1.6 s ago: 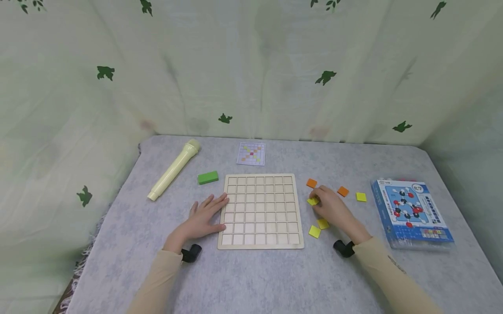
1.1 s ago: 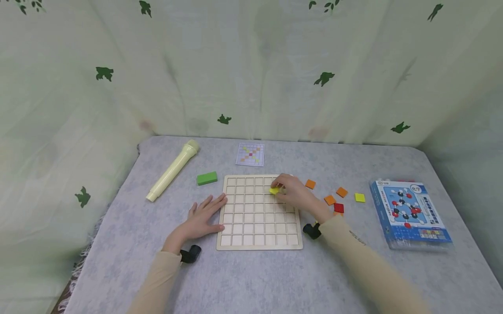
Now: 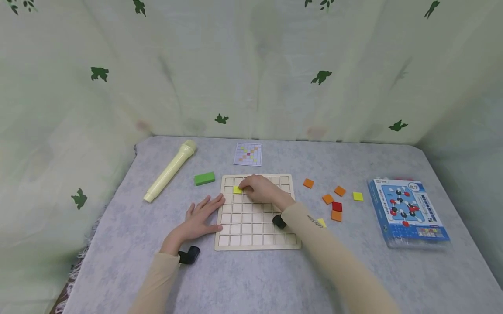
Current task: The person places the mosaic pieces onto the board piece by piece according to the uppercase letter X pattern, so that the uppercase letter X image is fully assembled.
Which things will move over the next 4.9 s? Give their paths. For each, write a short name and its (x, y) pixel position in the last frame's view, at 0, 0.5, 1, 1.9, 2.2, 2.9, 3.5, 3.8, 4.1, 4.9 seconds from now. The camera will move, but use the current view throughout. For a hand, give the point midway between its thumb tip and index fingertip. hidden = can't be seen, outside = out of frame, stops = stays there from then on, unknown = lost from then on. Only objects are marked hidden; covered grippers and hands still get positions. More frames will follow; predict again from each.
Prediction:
orange square tile: (308, 183) (305, 183) (302, 182) (276, 188) stops
yellow square tile: (321, 222) (321, 222) (321, 222) (321, 222) (321, 222) (317, 219) (258, 198) (247, 198) stops
right hand: (235, 188) (279, 180) (292, 184) (284, 187) (309, 197) (308, 221) (252, 199) (241, 198) (245, 196) (312, 198)

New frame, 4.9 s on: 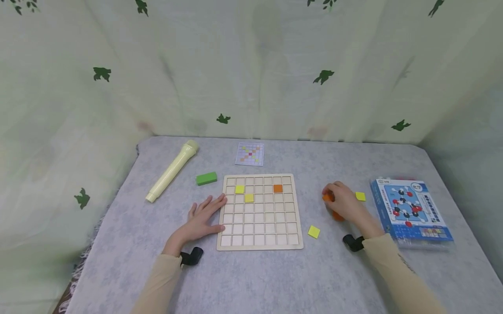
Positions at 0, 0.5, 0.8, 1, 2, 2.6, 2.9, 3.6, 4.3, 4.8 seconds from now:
orange square tile: (327, 197) (274, 195) (268, 198) stops
red square tile: (339, 206) (339, 206) (339, 206) (339, 206) (332, 202) (264, 206) (258, 207) stops
orange square tile: (338, 216) (338, 216) (338, 216) (338, 216) (338, 216) (338, 216) (338, 216) (338, 215) (290, 211) (249, 217)
right hand: (314, 198) (265, 197) (259, 197) (268, 195) (324, 203) (257, 207) (252, 207) (324, 213) (281, 212) (241, 218)

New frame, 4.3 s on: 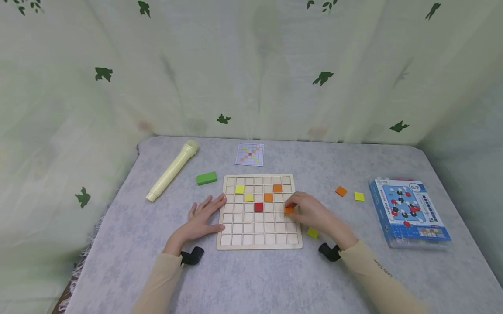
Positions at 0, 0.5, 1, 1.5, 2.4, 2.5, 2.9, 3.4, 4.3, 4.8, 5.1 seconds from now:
orange square tile: (289, 210) (248, 217) stops
yellow square tile: (313, 232) (313, 232) (313, 232) (312, 226) (269, 216) stops
orange square tile: (341, 191) (341, 191) (341, 191) (341, 191) (341, 191) (341, 191) (341, 190) (306, 198) (238, 228) stops
right hand: (280, 212) (240, 217) (273, 214) (300, 228) (267, 213) (278, 207) (327, 192) (296, 199) (232, 228) (236, 233) (250, 224)

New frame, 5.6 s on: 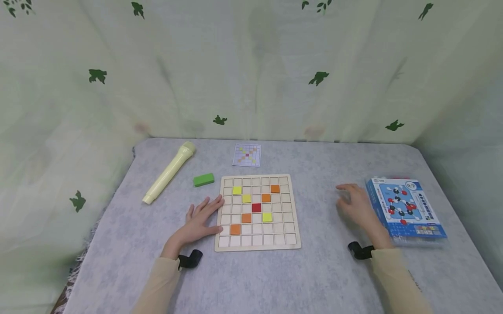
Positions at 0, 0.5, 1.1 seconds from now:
yellow square tile: (350, 197) (344, 198) (289, 222)
right hand: (328, 194) (332, 197) (283, 220)

